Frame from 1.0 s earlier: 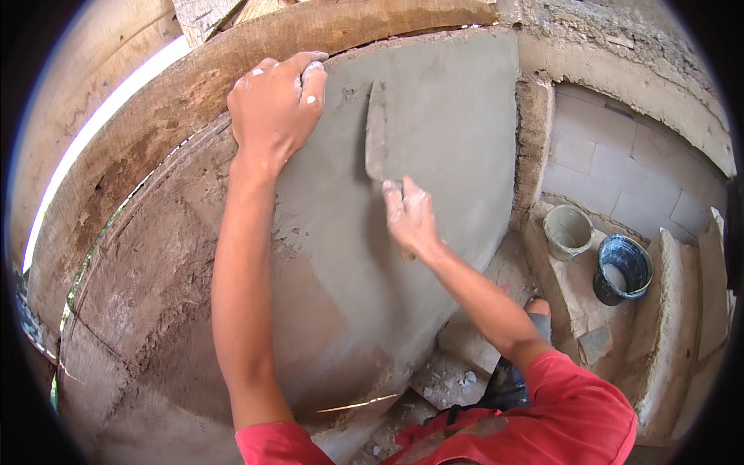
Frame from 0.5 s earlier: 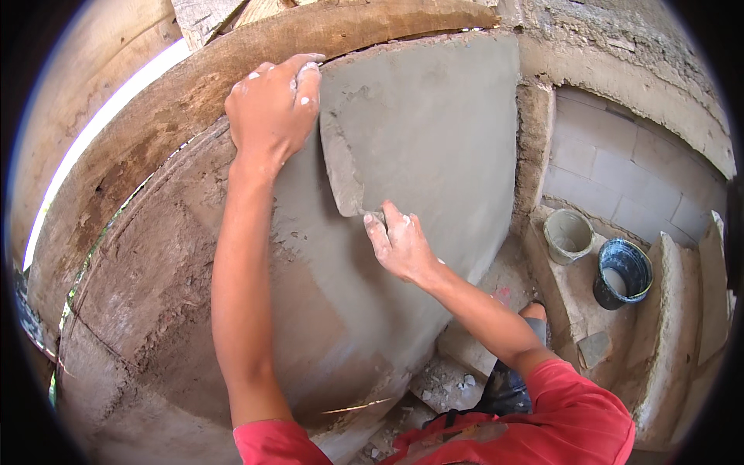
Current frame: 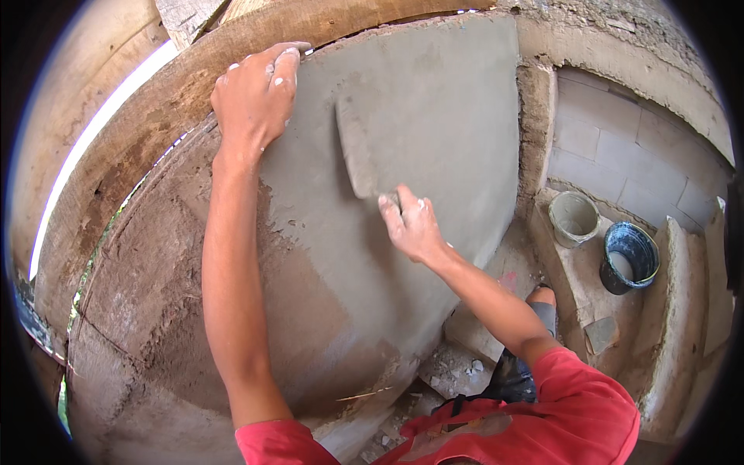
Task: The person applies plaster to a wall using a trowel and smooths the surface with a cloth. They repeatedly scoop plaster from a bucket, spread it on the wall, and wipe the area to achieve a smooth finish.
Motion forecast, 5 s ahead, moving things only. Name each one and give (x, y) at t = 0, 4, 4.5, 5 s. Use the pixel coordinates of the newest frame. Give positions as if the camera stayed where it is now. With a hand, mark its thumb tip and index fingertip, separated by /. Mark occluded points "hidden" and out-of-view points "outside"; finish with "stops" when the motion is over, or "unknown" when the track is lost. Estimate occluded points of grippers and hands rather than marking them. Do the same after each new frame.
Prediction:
metal plastering trowel: (362, 163) (515, 117) (473, 98) (479, 100)
left hand: (288, 54)/(297, 48) (275, 71)/(281, 58) (291, 70)/(298, 56) (292, 69)/(297, 55)
right hand: (382, 197)/(396, 202) (520, 150)/(515, 149) (480, 126)/(491, 128) (479, 126)/(484, 134)

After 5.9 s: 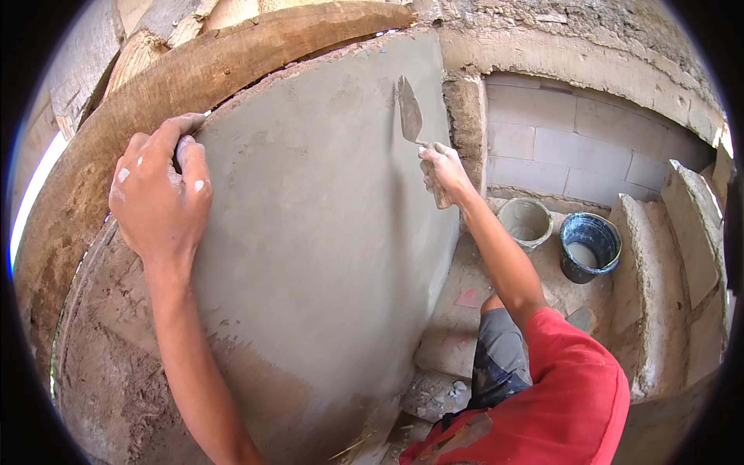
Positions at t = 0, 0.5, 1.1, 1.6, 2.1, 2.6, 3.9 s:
metal plastering trowel: (412, 126) (397, 127) (378, 144) (392, 149) (382, 155) (393, 146) (365, 156)
right hand: (419, 151)/(424, 158) (409, 157)/(419, 160) (392, 173)/(402, 179) (410, 177)/(417, 185) (396, 184)/(404, 190) (400, 174)/(408, 181) (380, 187)/(388, 191)

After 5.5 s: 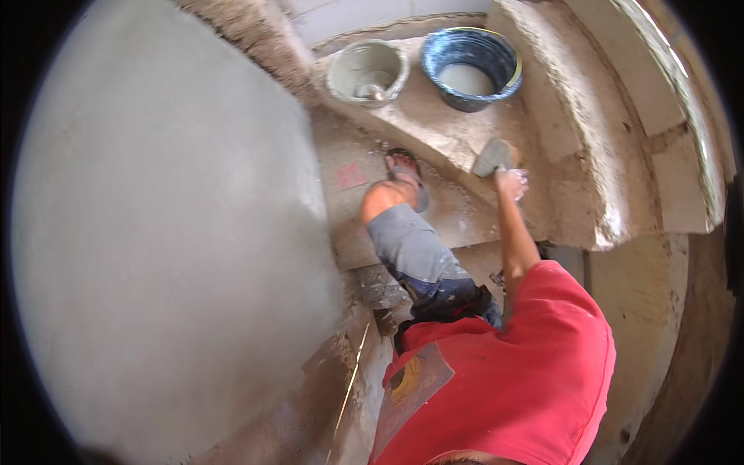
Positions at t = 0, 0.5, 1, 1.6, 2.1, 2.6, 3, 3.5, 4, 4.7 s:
folded tan cloth: (496, 157) (445, 102) (125, 442) hidden hidden hidden hidden hidden hidden hidden
right hand: (499, 166)/(521, 172) (428, 143)/(432, 125) (160, 345)/(116, 338) (74, 320)/(41, 293) unknown

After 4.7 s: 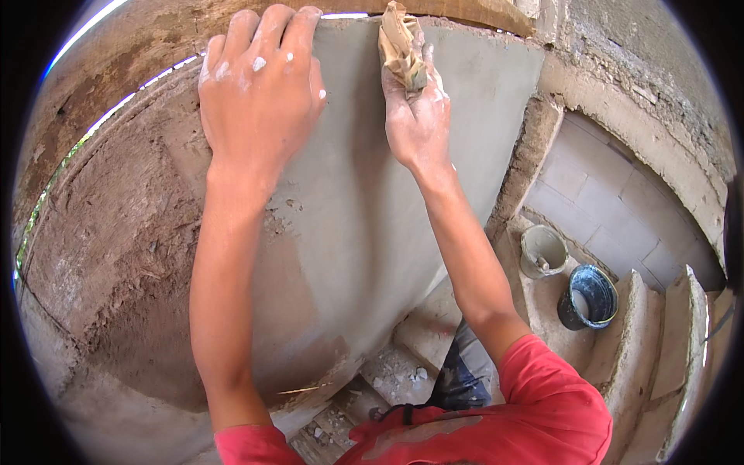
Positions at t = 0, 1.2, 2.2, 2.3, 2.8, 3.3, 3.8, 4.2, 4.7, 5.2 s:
folded tan cloth: (401, 46) (412, 114) (439, 98) (433, 110) (421, 115) (491, 75) (480, 76) (478, 84) (445, 103) (500, 88)
left hand: (289, 56)/(311, 13) (304, 63)/(306, 23) (307, 63)/(315, 19) (311, 62)/(320, 18) (308, 57)/(313, 13) (424, 34)/outside (411, 52)/(400, 27) (409, 52)/(404, 19) (399, 54)/(396, 22) (418, 53)/(412, 23)
right hand: (384, 127)/(387, 60) (400, 143)/(402, 112) (423, 118)/(435, 104) (420, 128)/(434, 110) (413, 122)/(437, 94) (479, 72)/(479, 79) (468, 76)/(467, 94) (464, 88)/(469, 99) (449, 104)/(454, 97) (493, 85)/(489, 107)

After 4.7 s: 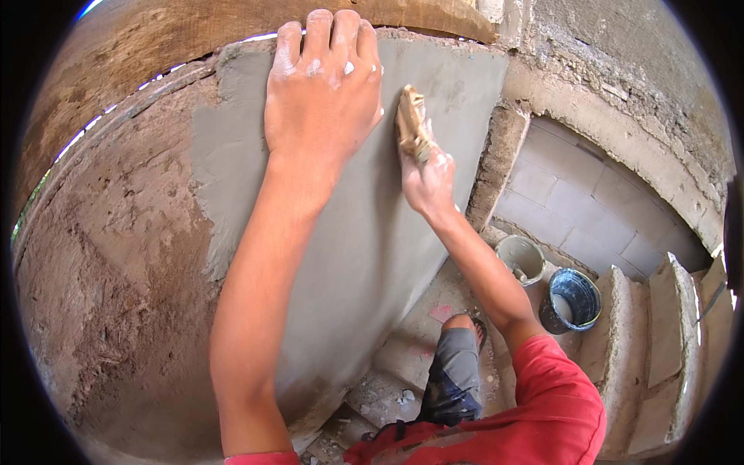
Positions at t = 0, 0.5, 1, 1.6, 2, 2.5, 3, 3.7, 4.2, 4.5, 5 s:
folded tan cloth: (413, 122) (472, 100) (471, 106) (467, 95) (487, 95) (460, 111) (482, 90) (481, 94) (463, 105) (459, 113) (469, 96)
left hand: (359, 71)/(355, 32) (382, 68)/(374, 32) (385, 63)/(372, 39) (382, 59)/(369, 31) (393, 66)/(383, 35) (386, 69)/(374, 40) (394, 66)/(383, 32) (385, 63)/(370, 21) (374, 63)/(360, 26) (373, 63)/(359, 27) (375, 62)/(362, 37)
right hand: (418, 123)/(422, 114) (465, 97)/(460, 121) (465, 103)/(465, 124) (460, 98)/(459, 109) (481, 94)/(481, 110) (454, 112)/(459, 112) (477, 88)/(474, 108) (478, 89)/(473, 112) (457, 108)/(457, 121) (454, 113)/(457, 126) (463, 95)/(461, 119)

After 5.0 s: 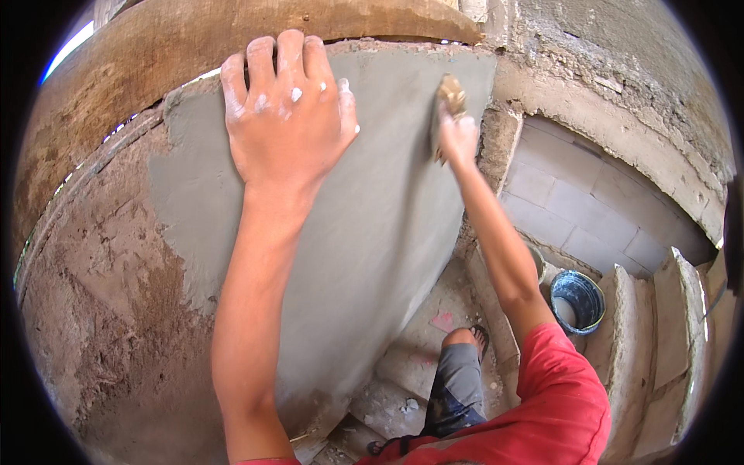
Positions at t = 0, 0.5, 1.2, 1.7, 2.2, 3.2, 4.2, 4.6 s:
folded tan cloth: (449, 101) (450, 94) (464, 109) (425, 119) (463, 113) (447, 114) (457, 110) (425, 111)
left hand: (331, 82)/(312, 58) (331, 87)/(314, 53) (335, 78)/(318, 47) (323, 82)/(304, 50) (334, 80)/(317, 48) (323, 80)/(307, 45) stops
right hand: (442, 101)/(443, 126) (441, 101)/(446, 109) (458, 107)/(457, 125) (423, 120)/(432, 134) (457, 112)/(457, 132) (440, 122)/(441, 133) (436, 122)/(440, 128) (416, 125)/(429, 107)

